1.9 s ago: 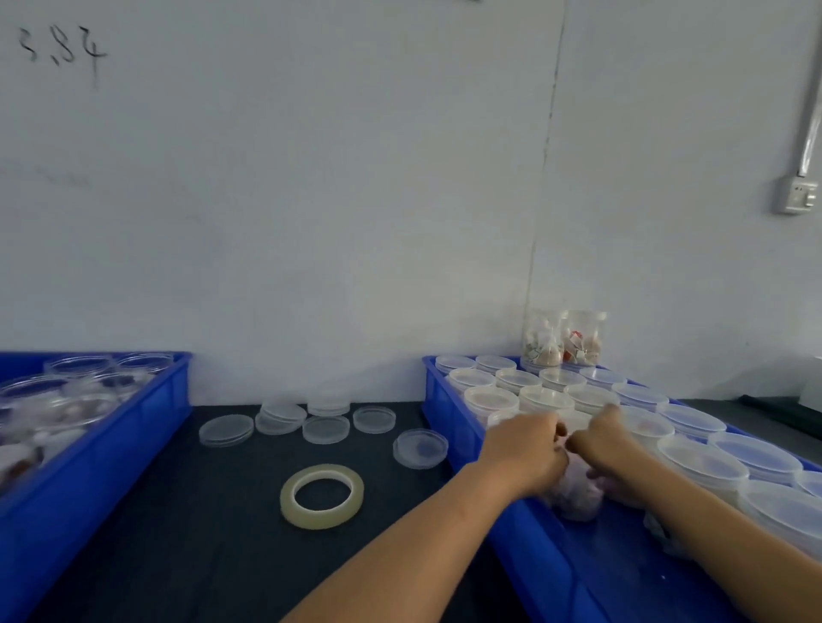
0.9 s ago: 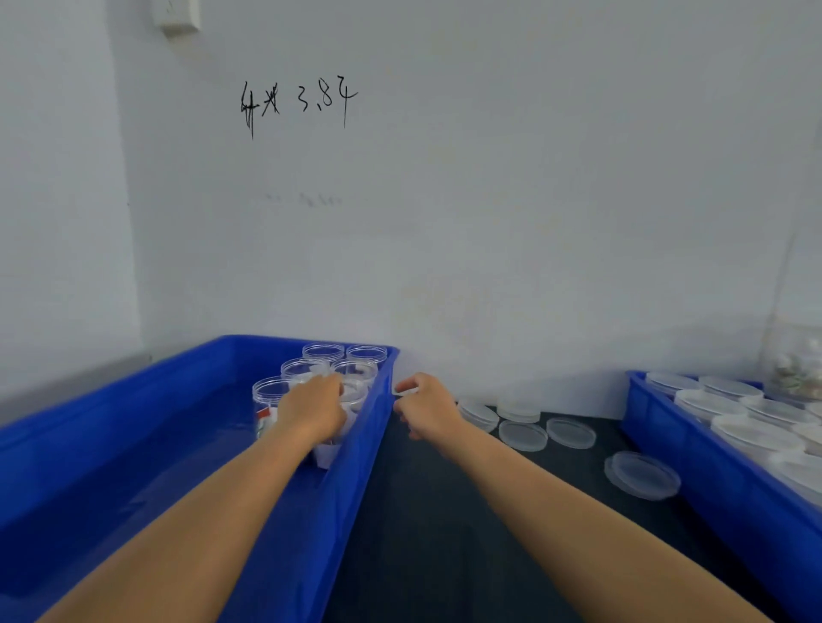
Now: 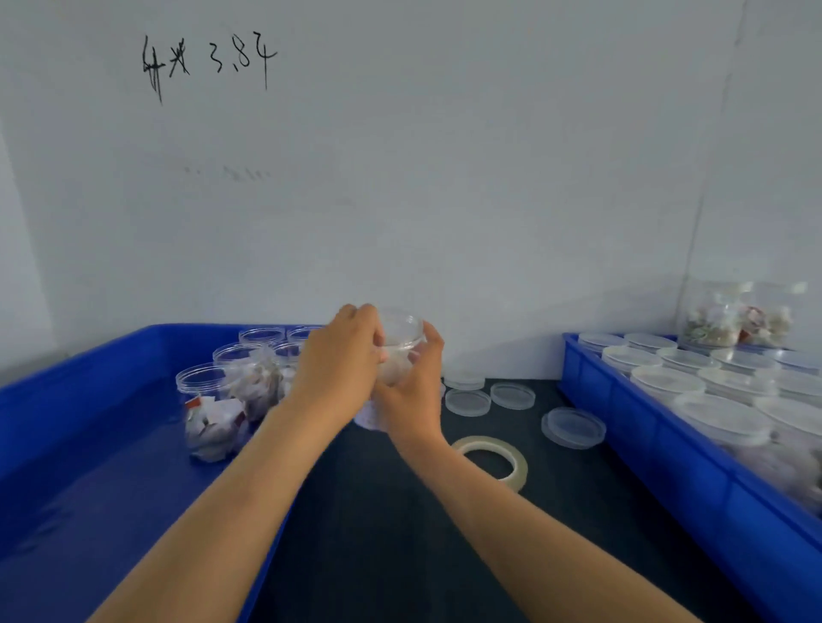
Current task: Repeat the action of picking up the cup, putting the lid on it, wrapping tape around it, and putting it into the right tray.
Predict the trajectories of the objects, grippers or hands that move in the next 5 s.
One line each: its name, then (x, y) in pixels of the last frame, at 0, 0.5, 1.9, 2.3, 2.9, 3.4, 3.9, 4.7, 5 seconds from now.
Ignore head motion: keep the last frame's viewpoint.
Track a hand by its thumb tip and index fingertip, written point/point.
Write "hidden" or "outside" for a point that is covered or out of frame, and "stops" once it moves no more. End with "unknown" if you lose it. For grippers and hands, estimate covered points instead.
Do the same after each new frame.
clear plastic jar of tea bags: (392, 366) (423, 431) (413, 430) (418, 429) (456, 456) (439, 453) (435, 458) (447, 459) (449, 461)
clear plastic lid: (467, 402) (467, 402) (465, 396) (493, 434) (516, 441) (491, 449) (482, 448) (496, 455) (498, 455)
left hand: (384, 338)/(378, 330) (441, 472)/(396, 417) (436, 474)/(383, 426) (442, 476)/(394, 423) (467, 498)/(427, 418) (434, 448)/(406, 411) (417, 430)/(428, 433) (426, 442)/(413, 408) (428, 442)/(419, 413)
right hand: (354, 374)/(413, 316) (392, 448)/(439, 385) (462, 404)/(467, 404) (513, 422)/(505, 431) (510, 428)/(493, 411) (479, 433)/(483, 405) (468, 457)/(476, 396) (483, 444)/(486, 402) (494, 438)/(488, 401)

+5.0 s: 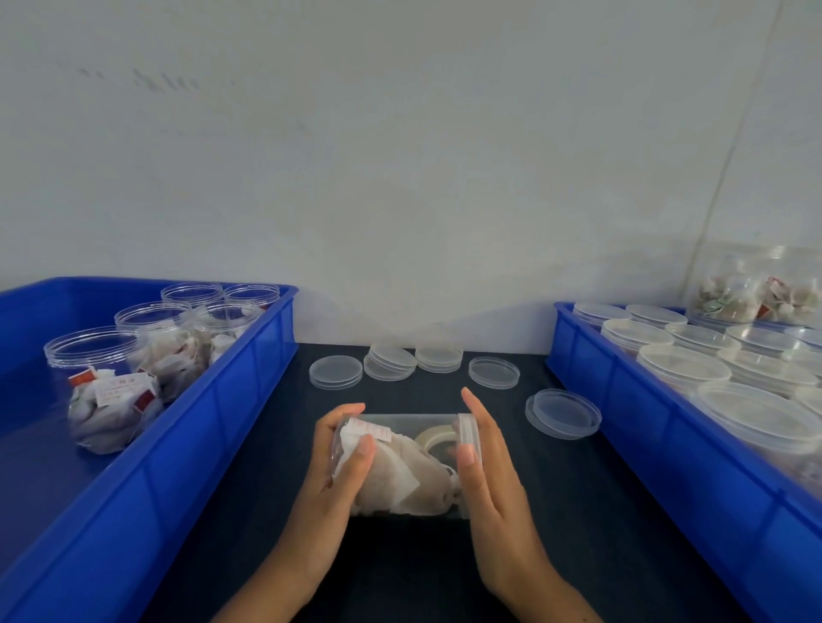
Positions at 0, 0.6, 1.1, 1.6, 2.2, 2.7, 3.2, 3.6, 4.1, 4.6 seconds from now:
clear plastic jar of tea bags: (402, 466) (409, 463) (416, 467) (347, 440) (363, 443) (367, 433) stops
clear plastic lid: (469, 460) (472, 461) (457, 444) (345, 383) (361, 394) stops
roll of clear tape: (448, 456) (448, 456) (455, 459) (459, 461) (462, 471) (461, 473) (457, 471) stops
left hand: (372, 444)/(366, 401) (399, 461)/(382, 402) (443, 539)/(410, 410) (385, 466)/(325, 411) (399, 476)/(346, 408) (420, 492)/(422, 459) (420, 502)/(420, 480) (410, 497)/(414, 489) (404, 493)/(415, 482) (409, 491)/(411, 478)
right hand: (463, 441)/(459, 386) (488, 423)/(454, 409) (467, 437)/(450, 380) (429, 481)/(431, 461) (427, 485)/(429, 472) (426, 467)/(424, 467) (426, 492)/(409, 465) (420, 494)/(404, 472) (420, 496)/(397, 470) (413, 489)/(421, 432)

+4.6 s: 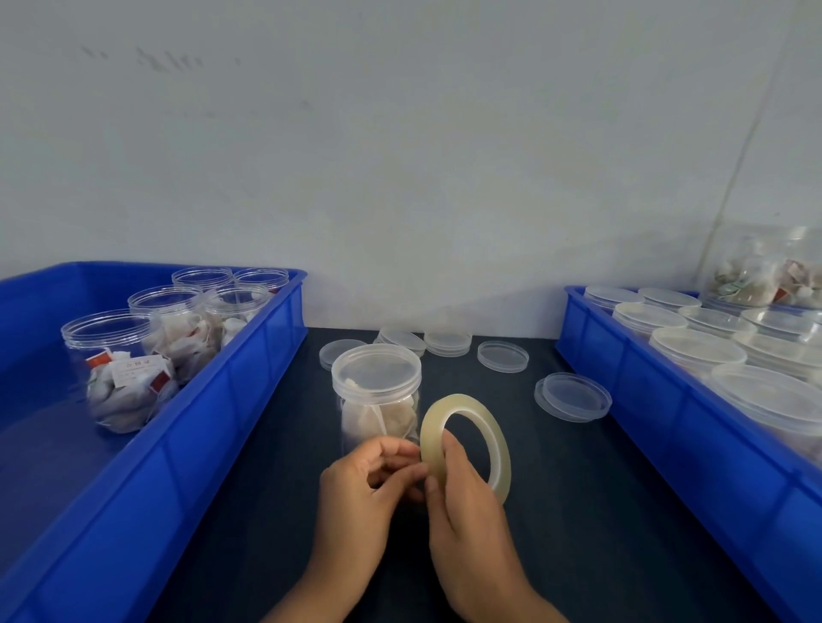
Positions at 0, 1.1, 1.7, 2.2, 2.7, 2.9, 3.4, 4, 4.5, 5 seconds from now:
left hand: (421, 470)/(423, 457) (414, 468)/(423, 463) (417, 464)/(424, 461) (412, 455)/(416, 452) (407, 465)/(412, 464) (403, 466)/(409, 465) (410, 453)/(412, 456) (418, 458)/(418, 455) (414, 435)/(406, 443) (399, 422)/(396, 427)
right hand: (424, 468)/(432, 413) (418, 478)/(410, 464) (421, 481)/(413, 467) (420, 479)/(415, 477) (417, 484)/(406, 478) (416, 485)/(408, 479) (426, 467)/(427, 461) (422, 468)/(402, 442) (430, 452)/(432, 442) (441, 433)/(443, 445)

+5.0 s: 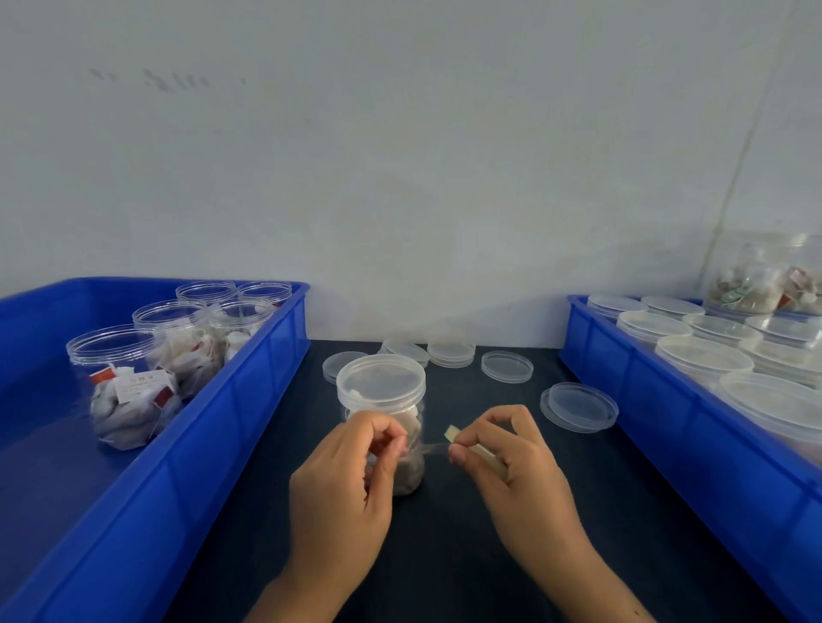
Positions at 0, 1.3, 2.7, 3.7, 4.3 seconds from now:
clear plastic jar of tea bags: (385, 421) (408, 464) (412, 478) (413, 479) (405, 487)
clear plastic lid: (381, 382) (426, 395) (423, 404) (425, 405) (428, 416)
roll of clear tape: (475, 451) (502, 478) (494, 479) (497, 465) (493, 453)
left hand: (406, 436)/(403, 441) (439, 455)/(392, 364) (457, 435)/(415, 387) (451, 433)/(415, 390) (446, 455)/(417, 390)
right hand: (448, 447)/(450, 459) (469, 417)/(461, 437) (458, 417)/(464, 443) (489, 425)/(474, 440) (472, 442)/(463, 395)

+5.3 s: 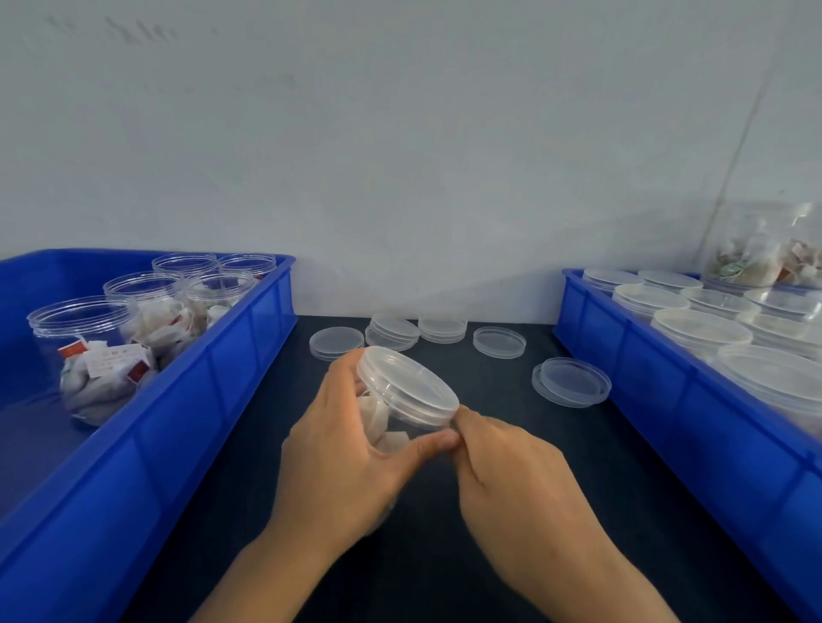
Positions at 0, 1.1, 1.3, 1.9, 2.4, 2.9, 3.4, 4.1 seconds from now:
clear plastic jar of tea bags: (388, 439) (380, 463) (383, 465) (397, 455) (377, 450) (375, 452) (379, 462) (384, 459)
clear plastic lid: (408, 384) (393, 385) (402, 388) (414, 383) (384, 376) (390, 378) (401, 386) (405, 382)
roll of clear tape: hidden (475, 406) (480, 408) (490, 430) (462, 426) (486, 422) (490, 413) (465, 437)
left hand: (465, 448)/(390, 355) (435, 418)/(379, 365) (436, 429)/(392, 372) (399, 384)/(379, 328) (441, 412)/(360, 337) (431, 428)/(374, 351) (425, 439)/(390, 361) (413, 421)/(380, 375)
right hand: (448, 424)/(440, 434) (447, 402)/(489, 445) (459, 410)/(490, 443) (455, 409)/(487, 448) (423, 421)/(464, 453) (473, 415)/(493, 444) (463, 406)/(487, 436) (460, 411)/(473, 452)

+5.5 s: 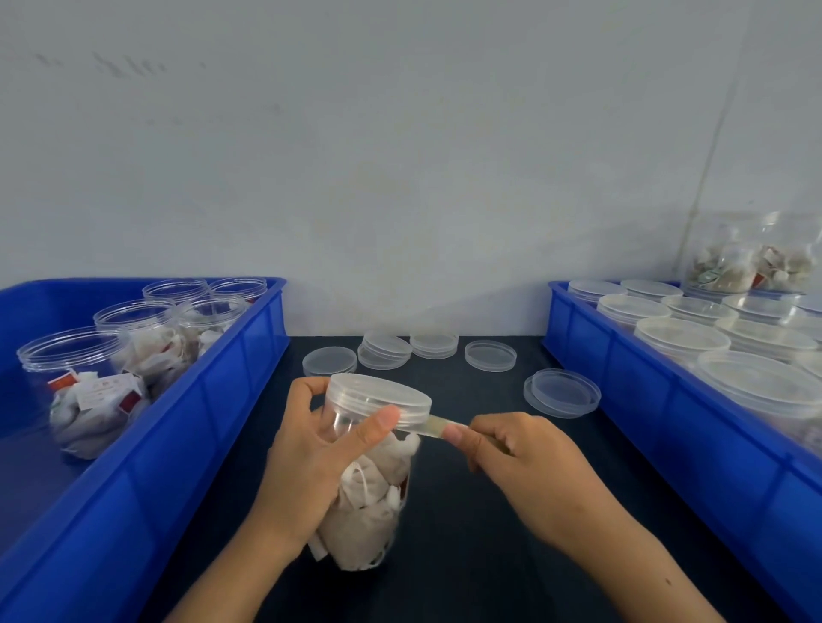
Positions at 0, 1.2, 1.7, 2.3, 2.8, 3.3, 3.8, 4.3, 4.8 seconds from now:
clear plastic jar of tea bags: (366, 478) (380, 481) (365, 480) (351, 486) (366, 493) (366, 496) (364, 493) (357, 493) (389, 499)
clear plastic lid: (379, 399) (399, 401) (379, 399) (361, 401) (381, 409) (382, 412) (372, 406) (369, 407) (402, 413)
roll of clear tape: (460, 434) (483, 448) (446, 432) (445, 423) (459, 413) (455, 424) (445, 430) (466, 444) (475, 424)
left hand: (396, 430)/(359, 386) (383, 395)/(378, 400) (418, 424)/(370, 381) (386, 424)/(351, 391) (396, 450)/(369, 394) (404, 451)/(368, 401) (418, 451)/(357, 380) (400, 440)/(356, 379) (413, 453)/(386, 388)
right hand: (444, 421)/(479, 463) (438, 415)/(473, 465) (417, 419)/(435, 452) (437, 430)/(455, 455) (445, 428)/(466, 441) (439, 432)/(469, 463) (421, 442)/(448, 479) (446, 438)/(474, 465) (465, 425)/(480, 450)

